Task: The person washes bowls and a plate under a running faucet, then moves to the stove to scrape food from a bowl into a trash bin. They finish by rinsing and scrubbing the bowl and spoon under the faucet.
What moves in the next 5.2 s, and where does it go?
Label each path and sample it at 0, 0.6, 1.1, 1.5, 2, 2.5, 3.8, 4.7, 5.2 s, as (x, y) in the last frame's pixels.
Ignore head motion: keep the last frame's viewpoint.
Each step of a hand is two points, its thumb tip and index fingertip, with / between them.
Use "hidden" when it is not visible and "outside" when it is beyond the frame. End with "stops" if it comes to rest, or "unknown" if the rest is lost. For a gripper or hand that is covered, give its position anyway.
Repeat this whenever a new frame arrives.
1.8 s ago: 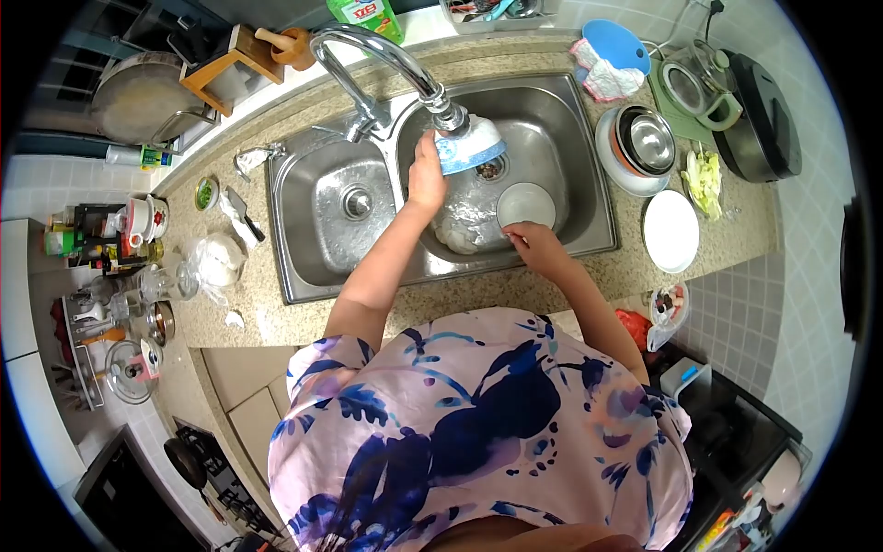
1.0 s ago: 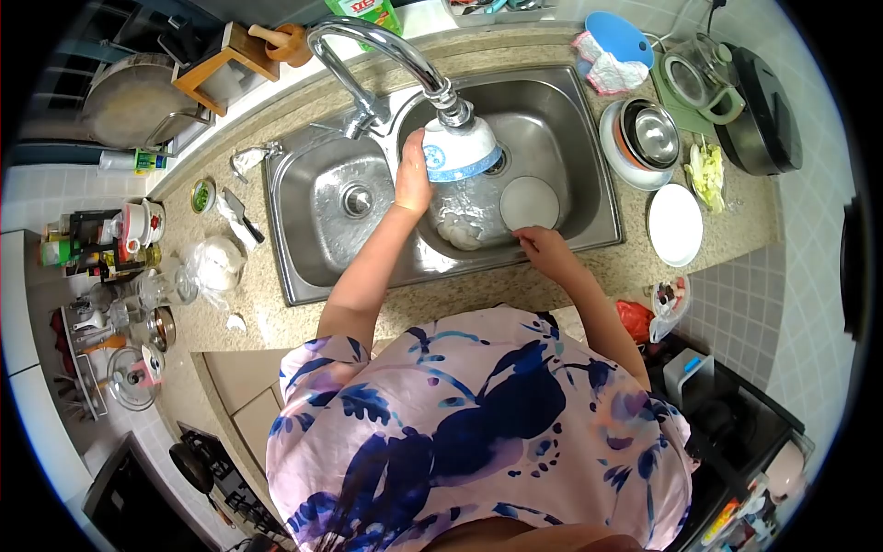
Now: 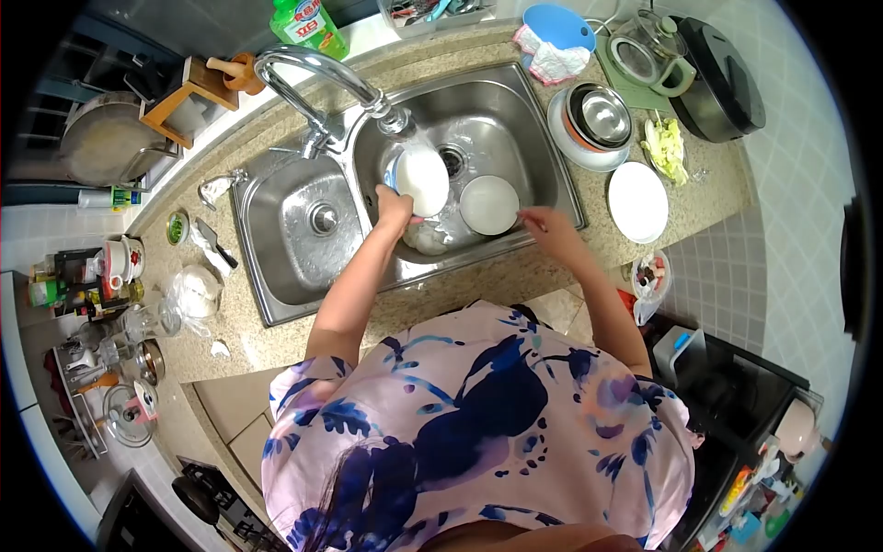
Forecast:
white bowl with blue band: (418, 181) (464, 185) (560, 123) (611, 109) (606, 115) stops
white ceramic bowl with thin dark rim: (488, 204) (488, 204) (488, 204) (488, 204) (488, 204) (488, 204) (470, 198) (388, 152) (415, 169)
small stainless steel bowl: (604, 116) (608, 115) (624, 98) (678, 91) (632, 101) (609, 108) stops
white dishcloth: (426, 240) (426, 240) (426, 240) (426, 240) (426, 240) (426, 240) (426, 240) (431, 237) (492, 208)
left hand: (409, 198)/(399, 187) (433, 206)/(426, 176) (548, 144)/(532, 137) (597, 110)/(585, 110) (592, 113)/(585, 116) (586, 112)/(583, 116) (412, 195)/(415, 194) (407, 163)/(371, 144) (399, 172)/(386, 160)
right hand: (529, 222)/(524, 215) (629, 120)/(636, 115) (649, 102)/(650, 96) (701, 107)/(701, 104) (656, 109)/(655, 106) (634, 112)/(634, 110) (493, 192)/(491, 188) (423, 216)/(420, 203) (486, 201)/(480, 199)

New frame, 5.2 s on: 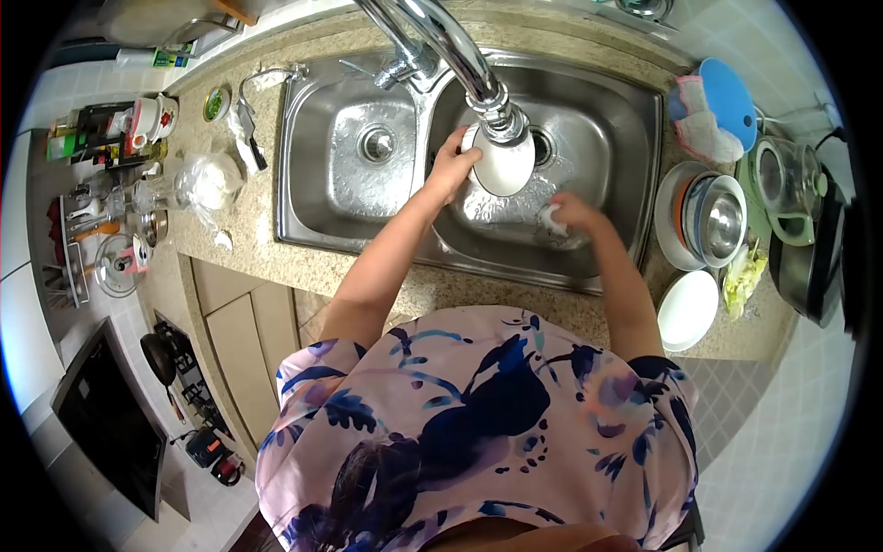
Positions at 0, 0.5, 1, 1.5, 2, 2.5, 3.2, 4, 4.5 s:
white ceramic bowl with thin dark rim: (499, 160) (523, 169) (519, 167) (527, 174) (537, 177) (513, 173) (513, 175) (524, 175) (539, 164)
white dishcloth: (555, 219) (546, 144) (541, 112) (509, 140) (507, 157) (528, 141) (555, 168) (545, 225) (541, 190)
left hand: (480, 155)/(471, 129) (504, 179)/(491, 139) (495, 172)/(490, 133) (498, 155)/(501, 152) (503, 159)/(501, 149) (489, 159)/(480, 141) (492, 158)/(483, 144) (506, 182)/(513, 172) (515, 135)/(520, 126)
right hand: (554, 216)/(548, 208) (536, 155)/(544, 136) (525, 148)/(524, 139) (509, 132)/(509, 119) (507, 139)/(501, 125) (531, 157)/(526, 147) (544, 162)/(557, 145) (547, 196)/(549, 186) (552, 190)/(571, 161)

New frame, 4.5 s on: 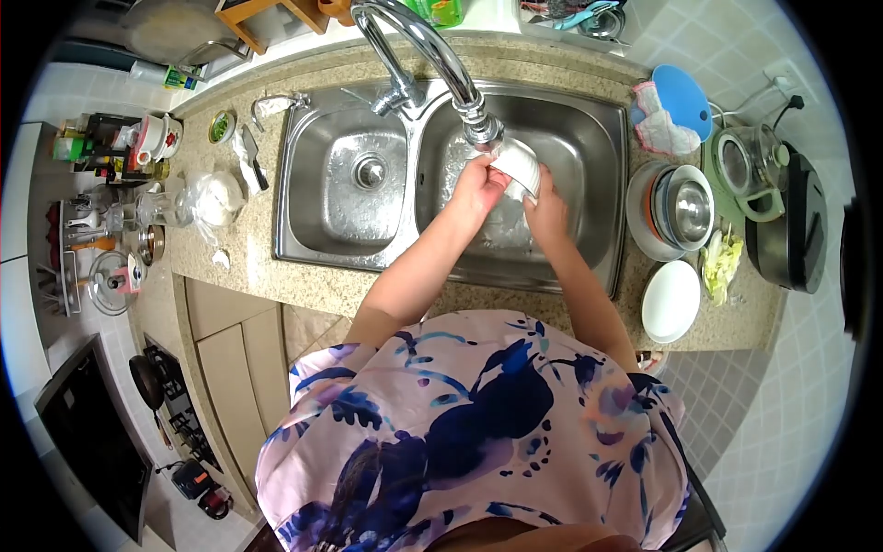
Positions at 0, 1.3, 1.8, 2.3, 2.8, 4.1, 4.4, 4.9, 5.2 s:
white ceramic bowl with thin dark rim: (515, 166) (487, 181) (487, 139) (493, 178) (489, 184) (490, 183) (501, 190) (487, 181) (471, 175)
white dishcloth: (519, 192) (501, 141) (509, 159) (516, 177) (523, 195) hidden hidden (538, 265) (490, 242)
left hand: (494, 148)/(498, 141) (483, 201)/(491, 186) (492, 159)/(495, 145) (492, 182)/(497, 171) (479, 186)/(485, 173) (488, 191)/(493, 179) (486, 187)/(492, 173) (479, 174)/(484, 159) (468, 171)/(475, 155)
right hand: (529, 196)/(544, 169) (478, 134)/(476, 129) (499, 154)/(519, 144) (515, 143)/(514, 133) (531, 188)/(526, 186) (502, 146)/(493, 148) (542, 186)/(540, 190) (541, 282)/(546, 276) (493, 259)/(497, 246)

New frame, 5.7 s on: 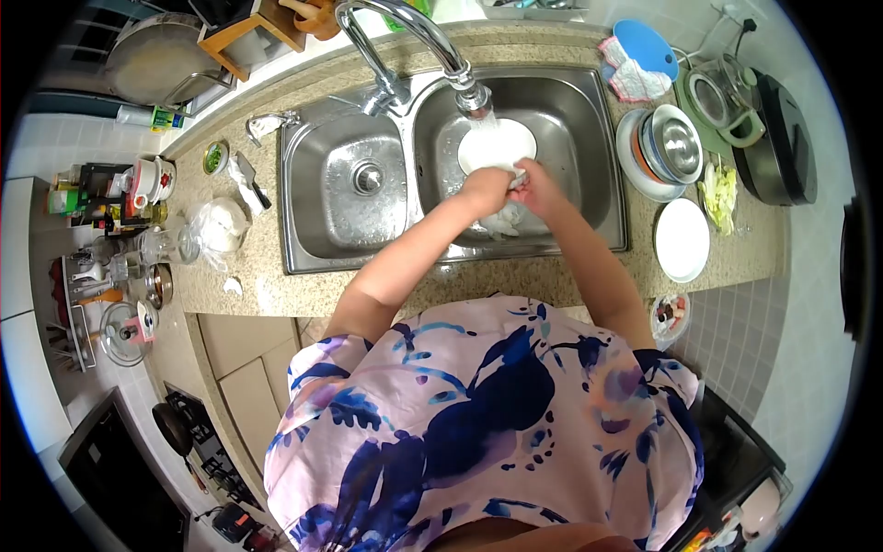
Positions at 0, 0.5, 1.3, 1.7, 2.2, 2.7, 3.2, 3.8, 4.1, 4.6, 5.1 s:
white ceramic bowl with thin dark rim: (497, 152) (489, 153) (553, 155) (506, 169) (484, 154) (464, 145) (483, 149) (499, 136) (498, 114) (501, 138) (552, 178)
left hand: (501, 193)/(508, 188) (453, 189)/(459, 176) (458, 198)/(463, 192) (443, 197)/(448, 191) (430, 204)/(435, 197) (430, 209)/(435, 202) (443, 210)/(448, 205) (465, 128)/(460, 120) (499, 132)/(469, 112) (492, 162)/(456, 127) (510, 176)/(482, 152)
right hand: (517, 161)/(507, 163) (511, 177)/(496, 169) (544, 181)/(528, 166) (518, 189)/(506, 186) (506, 179)/(494, 169) (476, 147)/(498, 122) (509, 150)/(503, 154) (520, 150)/(506, 160) (561, 200)/(552, 199) (601, 212)/(591, 206) (705, 164)/(704, 166)

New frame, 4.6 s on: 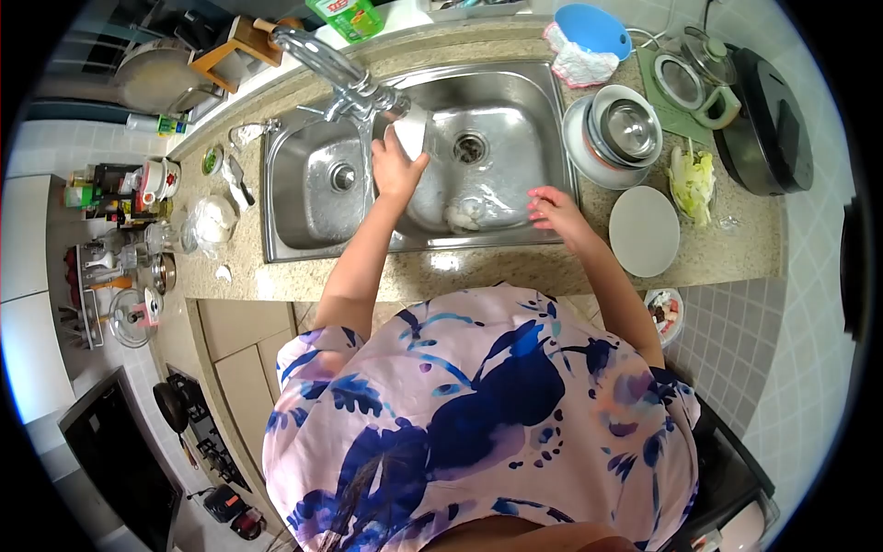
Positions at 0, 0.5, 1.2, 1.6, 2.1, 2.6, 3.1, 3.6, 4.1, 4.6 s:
white ceramic bowl with thin dark rim: (408, 134) (467, 167) (639, 114) (663, 128) (649, 134) (642, 144) stops
small stainless steel bowl: (629, 130) (633, 130) (683, 117) (705, 124) (653, 129) (651, 160) (595, 228) stops
left hand: (425, 157)/(389, 127) (442, 169)/(419, 149) (578, 97)/(579, 104) (615, 109)/(606, 106) (608, 110)/(590, 105) (391, 228)/(379, 218) (318, 334)/(314, 329) (301, 395)/(301, 392) (252, 407)/(250, 404) (203, 389)/(202, 385)
right hand: (537, 200)/(530, 195) (657, 143)/(659, 146) (700, 122)/(705, 119) (721, 133)/(727, 132) (675, 124)/(679, 118) (645, 122)/(652, 112) (374, 289)/(368, 281) (273, 345)/(270, 338) (206, 351)/(207, 349) (156, 300)/(163, 296)

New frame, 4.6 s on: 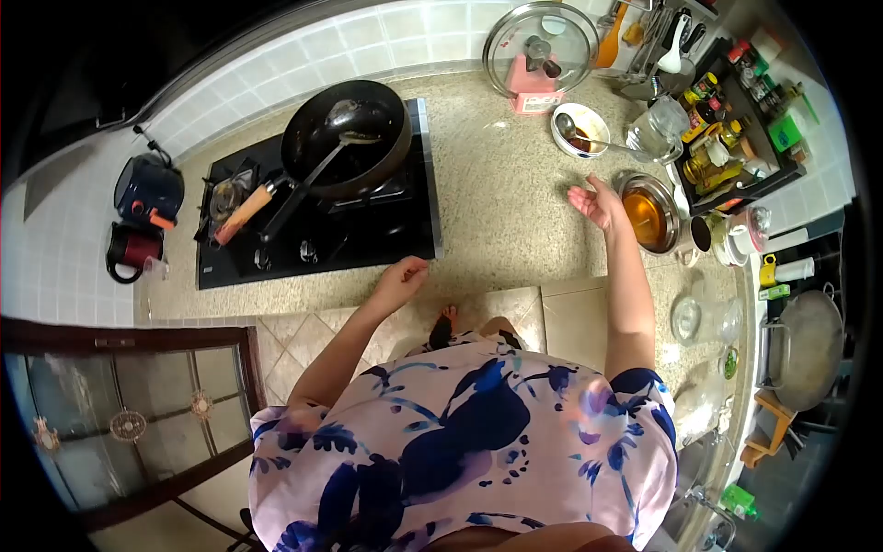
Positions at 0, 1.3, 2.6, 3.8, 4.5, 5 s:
white bowl with chili sauce residue: (579, 131) (631, 346) (659, 502) (664, 488) (667, 494) (670, 493)
long metal spoon: (604, 144) (651, 367) (665, 532) (663, 526) (670, 530) (666, 523)
left hand: (422, 274)/(426, 266) (624, 325)/(625, 329) (669, 485)/(663, 482) (663, 481)/(669, 465) (666, 482)/(674, 468) (668, 487)/(674, 472)
right hand: (588, 173)/(583, 178) (654, 381)/(648, 367) (639, 541)/(648, 539) (639, 534)/(654, 529) (644, 537)/(662, 532) (649, 529)/(651, 526)

